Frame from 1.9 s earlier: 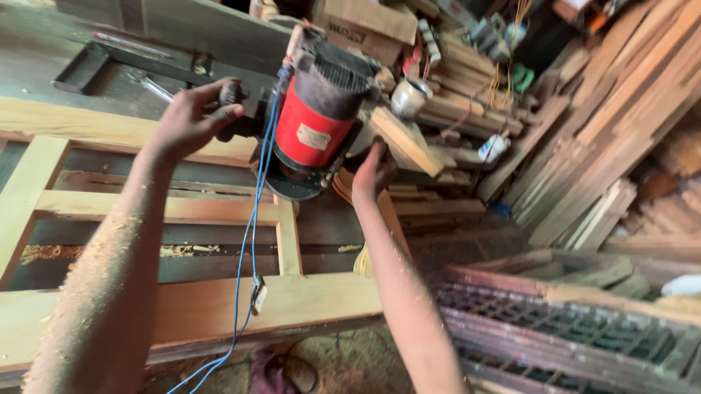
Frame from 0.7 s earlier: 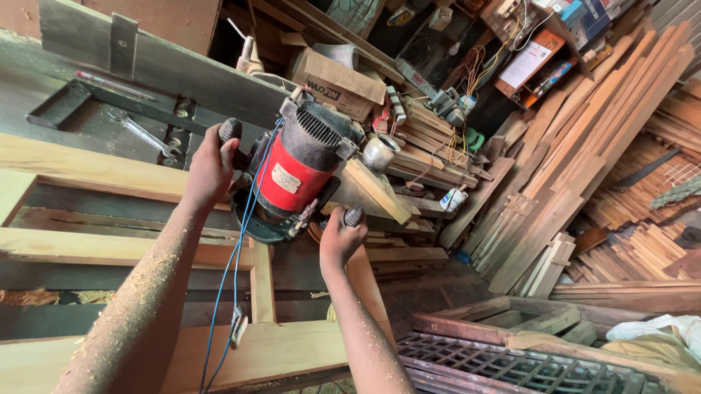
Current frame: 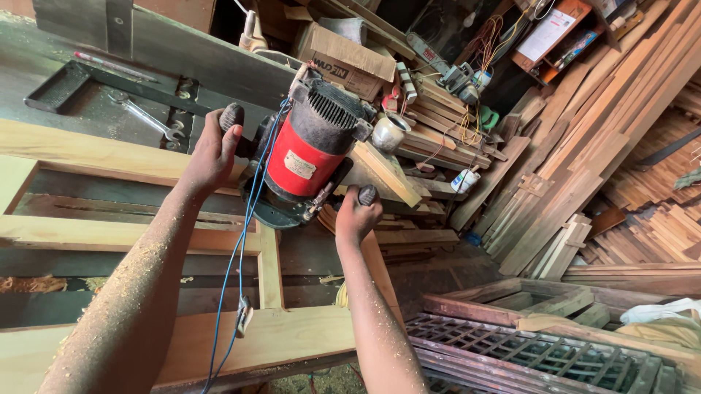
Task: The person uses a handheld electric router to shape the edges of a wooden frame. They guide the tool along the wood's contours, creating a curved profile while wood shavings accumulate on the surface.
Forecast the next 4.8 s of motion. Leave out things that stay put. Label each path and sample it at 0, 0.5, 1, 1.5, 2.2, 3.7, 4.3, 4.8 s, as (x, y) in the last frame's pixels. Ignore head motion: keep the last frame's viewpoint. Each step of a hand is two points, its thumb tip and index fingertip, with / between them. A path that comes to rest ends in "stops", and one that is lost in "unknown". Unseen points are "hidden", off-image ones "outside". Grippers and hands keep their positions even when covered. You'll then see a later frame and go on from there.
red and black electric router: (308, 154) (311, 156) (316, 158) (321, 158) (327, 160) (340, 161) stops
left hand: (237, 127)/(228, 112) (242, 129)/(234, 114) (248, 134)/(240, 116) (254, 138)/(245, 117) (263, 147)/(251, 121) (277, 153)/(266, 125) (281, 149)/(269, 121) (290, 140)/(282, 120)
right hand: (356, 186)/(357, 194) (360, 185)/(360, 194) (364, 184)/(365, 192) (365, 187)/(368, 192) (370, 191)/(381, 194) (381, 188)/(388, 190) (382, 190)/(386, 193) (381, 199)/(393, 200)

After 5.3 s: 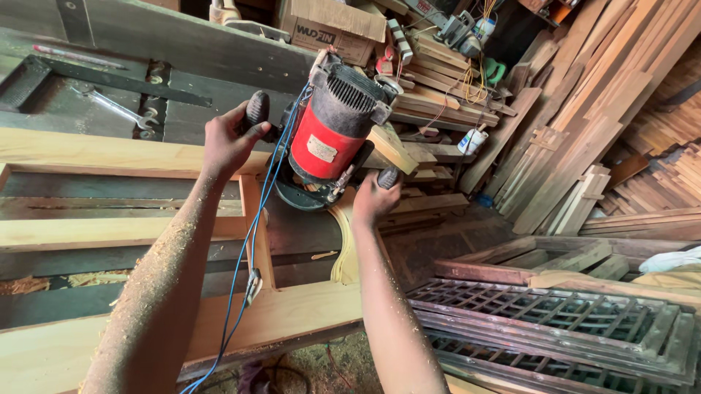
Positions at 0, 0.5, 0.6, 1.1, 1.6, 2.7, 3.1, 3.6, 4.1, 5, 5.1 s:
red and black electric router: (331, 136) (321, 136) (319, 135) (308, 134) (294, 132) (302, 140) (318, 141) (332, 140) (328, 141) (332, 147) (331, 147)
left hand: (267, 127)/(256, 101) (252, 128)/(243, 99) (250, 130)/(241, 102) (233, 132)/(229, 104) (211, 134)/(208, 100) (228, 150)/(226, 123) (247, 154)/(235, 123) (264, 154)/(252, 124) (266, 146)/(249, 125) (254, 115)/(246, 134) (255, 115)/(247, 134)
right hand: (375, 172)/(392, 169) (368, 169)/(386, 163) (365, 164)/(381, 164) (361, 156)/(367, 161) (353, 163)/(359, 161) (351, 151)/(360, 156) (362, 150)/(368, 162) (373, 149)/(377, 161) (368, 157)/(374, 164) (372, 162)/(378, 166) (372, 162)/(377, 166)

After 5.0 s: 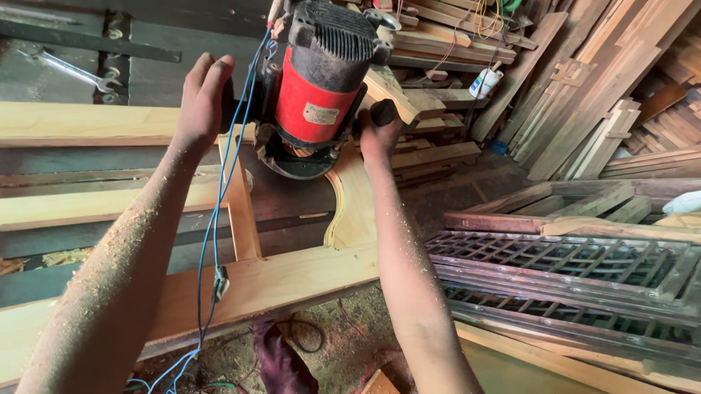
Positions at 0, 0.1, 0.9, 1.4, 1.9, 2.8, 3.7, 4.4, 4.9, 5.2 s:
red and black electric router: (318, 95) (318, 95) (328, 107) (354, 117) (360, 122) (366, 139) (364, 125) (354, 116) (364, 120) (368, 127)
left hand: (224, 61)/(219, 85) (225, 60)/(221, 85) (237, 85)/(231, 92) (277, 115)/(263, 111) (285, 122)/(270, 114) (285, 135)/(279, 129) (281, 120)/(271, 110) (272, 118)/(261, 109) (280, 124)/(272, 111) (283, 132)/(281, 120)
right hand: (365, 111)/(371, 115) (365, 112)/(371, 116) (369, 116)/(374, 117) (389, 116)/(400, 118) (397, 121)/(403, 124) (408, 144)/(412, 143) (405, 135)/(410, 136) (395, 122)/(401, 124) (403, 114)/(414, 114) (408, 123)/(416, 127)

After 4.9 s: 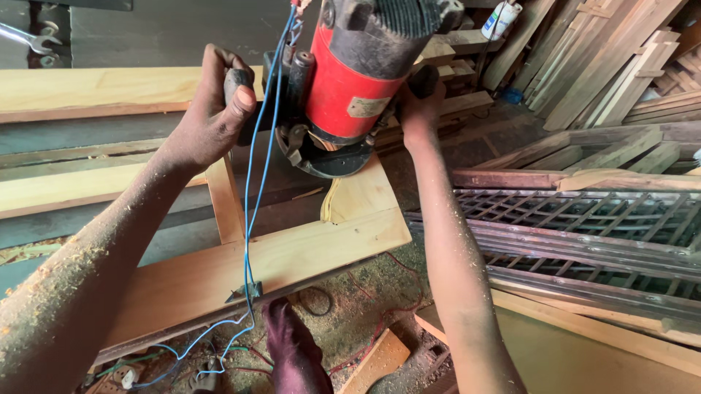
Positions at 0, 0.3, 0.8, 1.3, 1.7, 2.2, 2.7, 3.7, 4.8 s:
red and black electric router: (354, 83) (359, 91) (367, 104) (371, 116) (368, 126) (359, 136) (354, 140) (348, 119) (349, 122)
left hand: (248, 94)/(242, 78) (253, 104)/(255, 88) (250, 127)/(263, 100) (254, 128)/(266, 97) (250, 129)/(261, 100) (240, 127)/(256, 99) (263, 126)/(289, 95) (249, 96)/(250, 61) (179, 130)/(179, 125)
right hand: (401, 74)/(413, 73) (406, 84)/(416, 88) (417, 99)/(430, 92) (422, 113)/(430, 110) (424, 127)/(428, 124) (420, 148)/(431, 143) (414, 154)/(423, 150) (410, 139)/(425, 132) (412, 139)/(435, 133)

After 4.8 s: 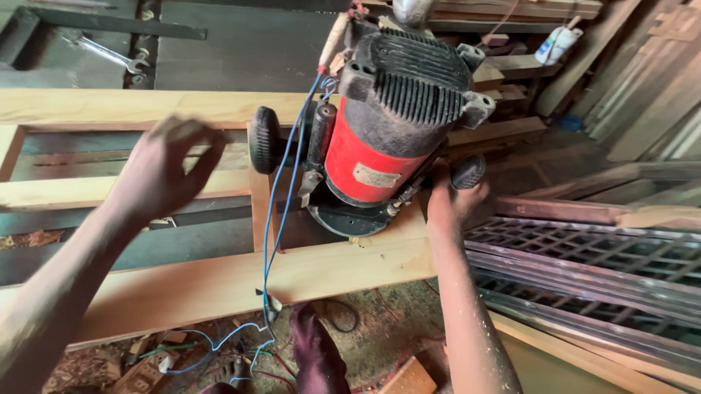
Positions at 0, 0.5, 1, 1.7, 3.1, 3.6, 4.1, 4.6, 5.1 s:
red and black electric router: (379, 144) (377, 147) (378, 146) (392, 149) (242, 90) (231, 123) (229, 121) (211, 112) (211, 112)
light wooden door frame: (99, 193) (99, 193) (99, 193) (99, 193) (99, 193) (99, 193) (99, 193) (183, 206) (157, 205)
left hand: (221, 147)/(221, 143) (271, 299)/(281, 249) (287, 310)/(285, 269) (289, 260)/(263, 235) unknown
right hand: (442, 164)/(466, 159) (440, 162)/(459, 157) (440, 158)/(460, 157) (457, 157)/(477, 142) (309, 103)/(328, 106) (379, 144)/(395, 108) (374, 144)/(391, 109) (395, 284)/(395, 230) (390, 287)/(390, 213)

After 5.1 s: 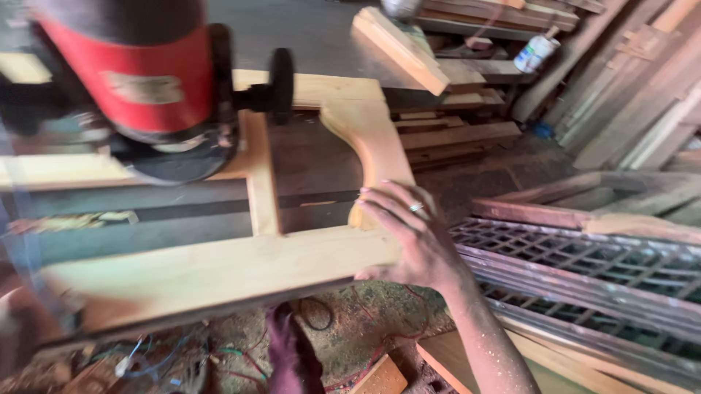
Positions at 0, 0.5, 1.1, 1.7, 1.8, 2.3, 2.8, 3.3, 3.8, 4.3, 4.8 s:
red and black electric router: (142, 68) (142, 68) (142, 68) (94, 70) (27, 60) outside outside outside outside outside outside
light wooden door frame: (88, 171) (42, 138) outside stops
left hand: (296, 340)/(291, 321) (106, 289)/(95, 278) (96, 61)/(76, 8) (28, 55)/(61, 57) outside outside outside outside outside outside outside
right hand: (359, 281)/(366, 202) (344, 253)/(348, 228) (343, 71)/(342, 63) (283, 56)/(288, 70) (248, 56)/(262, 72) (163, 52)/(175, 65) (169, 53)/(188, 71) (145, 50)/(165, 67) (134, 34)/(156, 48) (135, 70)/(158, 82) (119, 133)/(149, 130)

